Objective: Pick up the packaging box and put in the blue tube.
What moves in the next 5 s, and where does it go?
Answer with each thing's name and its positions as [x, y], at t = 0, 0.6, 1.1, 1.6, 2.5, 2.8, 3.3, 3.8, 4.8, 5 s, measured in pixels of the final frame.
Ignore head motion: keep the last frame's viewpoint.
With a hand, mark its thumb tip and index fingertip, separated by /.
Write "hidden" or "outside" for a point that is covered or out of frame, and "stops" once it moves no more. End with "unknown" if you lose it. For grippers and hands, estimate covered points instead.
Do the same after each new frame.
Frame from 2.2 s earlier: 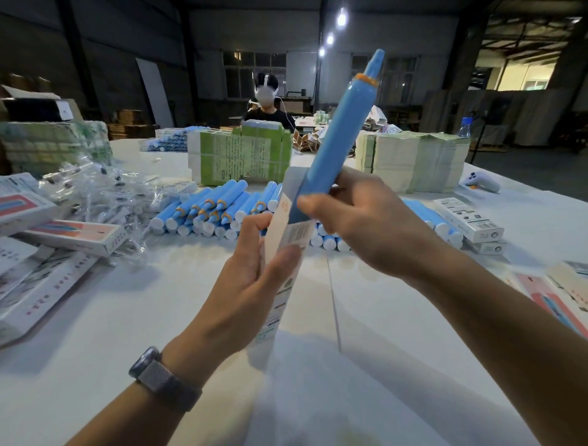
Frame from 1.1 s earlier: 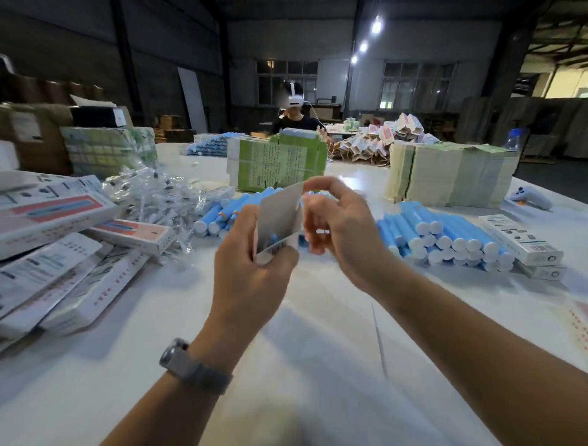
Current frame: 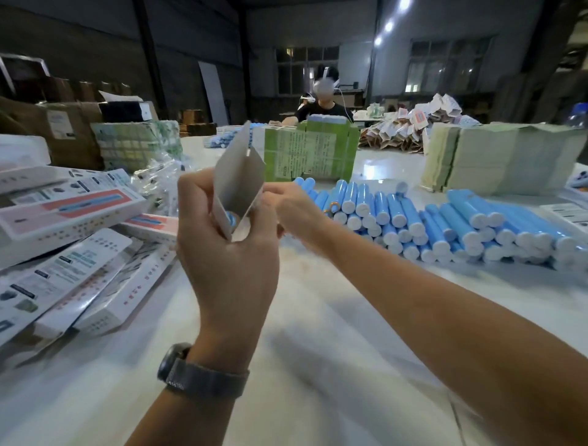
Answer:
white and pink toothbrush box: [237, 198] [324, 239] [334, 232] [340, 265] [348, 273] [353, 275] [357, 282] stops
plastic-wrapped brush head: hidden [453, 158] [391, 214] hidden hidden hidden hidden hidden hidden hidden
left hand: [266, 196]/[244, 189] [361, 266]/[344, 224] [377, 267]/[363, 220] [385, 248]/[344, 216] [373, 238]/[375, 215] [383, 235]/[381, 199] [379, 233]/[393, 216] [376, 240]/[375, 205] [384, 246]/[391, 191] [387, 248]/[396, 194]
right hand: [260, 208]/[246, 206] [431, 164]/[407, 174] [379, 226]/[383, 200] [382, 229]/[384, 182] [388, 229]/[404, 183] [389, 231]/[396, 192] [394, 227]/[408, 225] [387, 230]/[400, 225] [397, 209]/[402, 215] [394, 207]/[402, 217]

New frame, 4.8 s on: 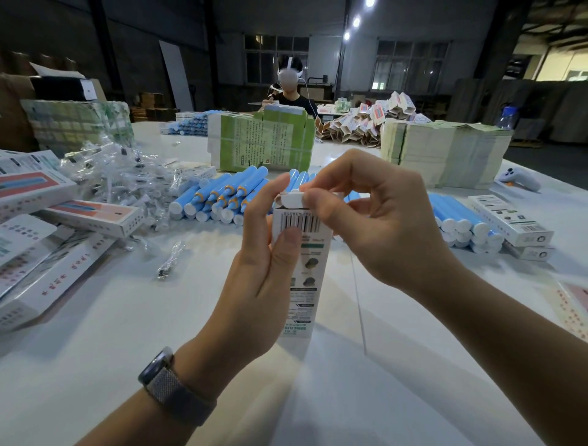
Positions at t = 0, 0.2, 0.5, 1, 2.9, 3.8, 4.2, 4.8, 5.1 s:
white and pink toothbrush box: [303, 267] [304, 268] [304, 267] [297, 269] outside hidden hidden hidden hidden
white and pink toothbrush box: [18, 237] [18, 237] [18, 237] [18, 237] hidden outside [270, 266] [252, 255] [253, 259]
left hand: [295, 226]/[298, 173] [296, 228]/[300, 175] [295, 226]/[303, 180] [272, 212]/[285, 202] unknown
right hand: [308, 191]/[313, 197] [307, 189]/[314, 198] [309, 198]/[313, 206] [293, 217]/[279, 195] unknown

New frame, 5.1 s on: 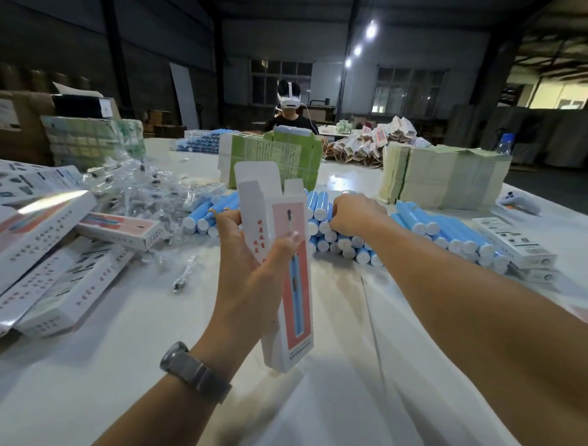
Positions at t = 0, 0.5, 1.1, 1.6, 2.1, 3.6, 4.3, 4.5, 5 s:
white and pink toothbrush box: [282, 274] [280, 274] [280, 256] [291, 262] [294, 256] [196, 196] [290, 230] [290, 235] [290, 243]
blue tube toothbrush handle: hidden hidden [375, 163] [361, 129] [353, 150] [208, 178] hidden hidden hidden
plastic-wrapped brush head: [185, 274] [185, 274] [185, 274] [185, 274] [185, 274] hidden [334, 171] [317, 190] hidden
left hand: [292, 231]/[262, 221] [291, 229]/[262, 219] [298, 231]/[278, 214] [308, 238]/[295, 226] [306, 241]/[303, 220] [211, 206]/[180, 176] [309, 242]/[289, 227] [309, 241]/[292, 225] [309, 241]/[278, 196]
right hand: [339, 219]/[338, 214] [346, 210]/[358, 212] [340, 181]/[346, 169] [311, 174]/[331, 162] [298, 193]/[311, 181] [221, 264]/[219, 262] [319, 196]/[331, 156] [314, 204]/[313, 162] [311, 218]/[300, 217]

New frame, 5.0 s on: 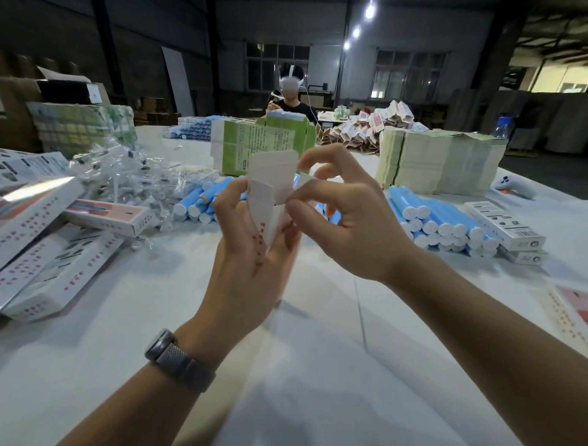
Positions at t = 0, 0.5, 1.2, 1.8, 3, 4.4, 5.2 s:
white and pink toothbrush box: [273, 225] [286, 259] [290, 265] [292, 263] [298, 266] [310, 265] [308, 267]
left hand: [292, 223]/[259, 177] [286, 225]/[278, 203] [276, 215]/[276, 175] [279, 215]/[280, 188] [276, 208]/[282, 198] [271, 191]/[278, 201] [281, 202]/[281, 207]
right hand: [294, 199]/[284, 199] [297, 211]/[295, 186] [298, 206]/[305, 194] [296, 198]/[309, 137] [289, 205]/[285, 195] [294, 201]/[285, 190] [298, 208]/[287, 199]

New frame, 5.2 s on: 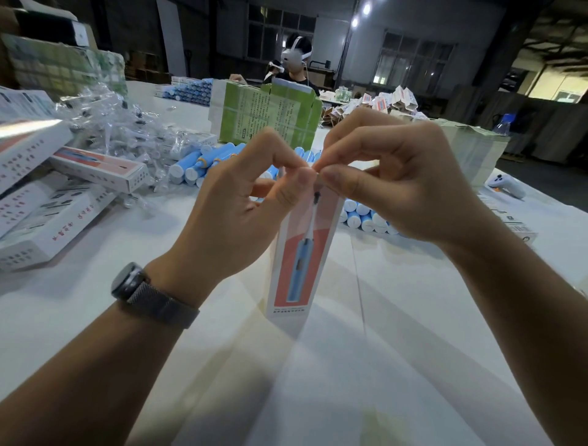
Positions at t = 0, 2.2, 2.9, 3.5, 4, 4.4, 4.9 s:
white and pink toothbrush box: [303, 244] outside hidden hidden hidden hidden hidden
white and pink toothbrush box: [28, 149] hidden outside [309, 168] [286, 197] [278, 204] [288, 206]

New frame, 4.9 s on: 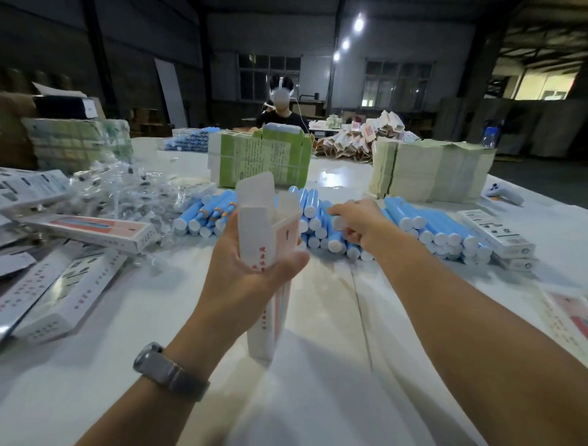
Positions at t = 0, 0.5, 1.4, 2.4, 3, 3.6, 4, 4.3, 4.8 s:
white and pink toothbrush box: [271, 271] [281, 267] [275, 273] [129, 202] [211, 206] [264, 234] [264, 250] [273, 264] [291, 284]
blue tube toothbrush handle: [342, 219] [387, 123] hidden hidden hidden hidden hidden hidden hidden
left hand: [307, 258]/[282, 220] [300, 258]/[283, 221] [293, 251]/[286, 215] [143, 201]/[113, 203] [209, 210]/[197, 200] [273, 245]/[254, 236] [259, 232]/[233, 192] [260, 227]/[255, 196] [277, 238]/[286, 220]
right hand: [329, 212]/[341, 214] [319, 174]/[330, 147] [291, 207]/[291, 209] [154, 229]/[158, 228] [286, 118]/[279, 116] [263, 208]/[276, 206] [257, 220]/[260, 221] [269, 215]/[262, 186] [300, 228]/[289, 194]

